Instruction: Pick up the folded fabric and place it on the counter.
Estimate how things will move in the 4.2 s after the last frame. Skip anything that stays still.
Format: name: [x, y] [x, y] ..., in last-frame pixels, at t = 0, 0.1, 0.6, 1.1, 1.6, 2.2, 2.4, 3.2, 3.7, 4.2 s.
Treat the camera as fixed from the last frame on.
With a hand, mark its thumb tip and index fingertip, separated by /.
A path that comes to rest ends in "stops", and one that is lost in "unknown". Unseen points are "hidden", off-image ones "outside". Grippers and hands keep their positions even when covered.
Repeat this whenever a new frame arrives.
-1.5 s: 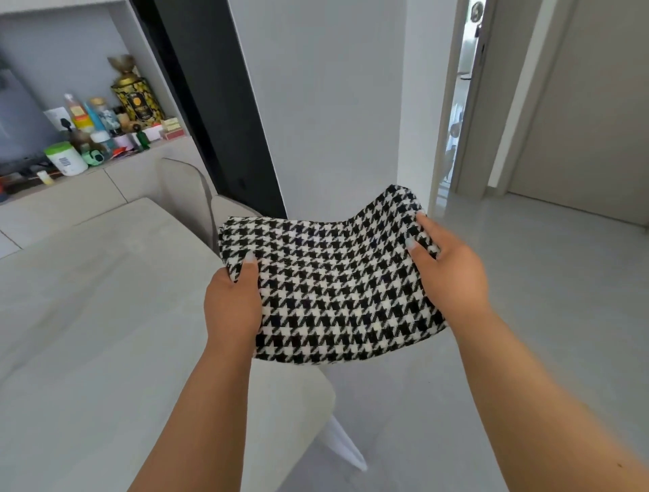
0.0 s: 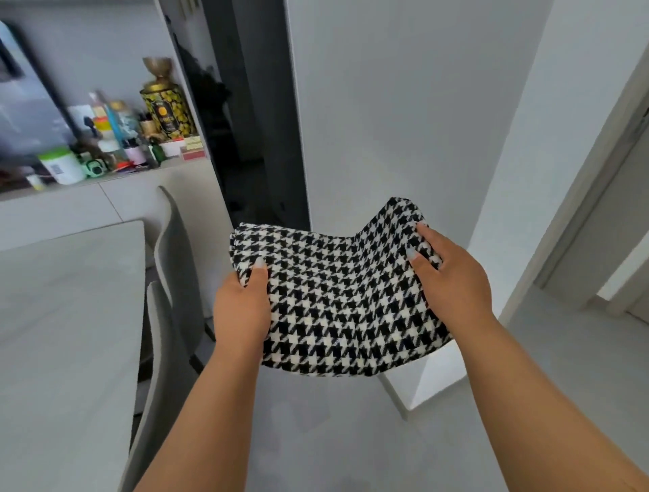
folded black-and-white houndstooth fabric: [342, 296] [334, 285] [262, 233] [214, 196] [180, 169] [113, 174] [99, 183] [84, 217] [83, 231] [82, 232]
left hand: [256, 257]/[263, 272] [251, 251]/[255, 265] [192, 206]/[196, 218] [153, 174]/[162, 188] [124, 154]/[135, 167] [50, 162]/[62, 178] [35, 172]/[46, 187] [26, 216]/[15, 219] [110, 236]/[80, 243] [106, 237]/[76, 245]
right hand: [414, 245]/[420, 216] [398, 236]/[403, 210] [302, 190]/[303, 174] [245, 161]/[246, 150] [197, 140]/[194, 132] [126, 147]/[123, 142] [113, 156]/[107, 152] [118, 212]/[106, 216] [116, 226]/[115, 226] [108, 227]/[115, 229]

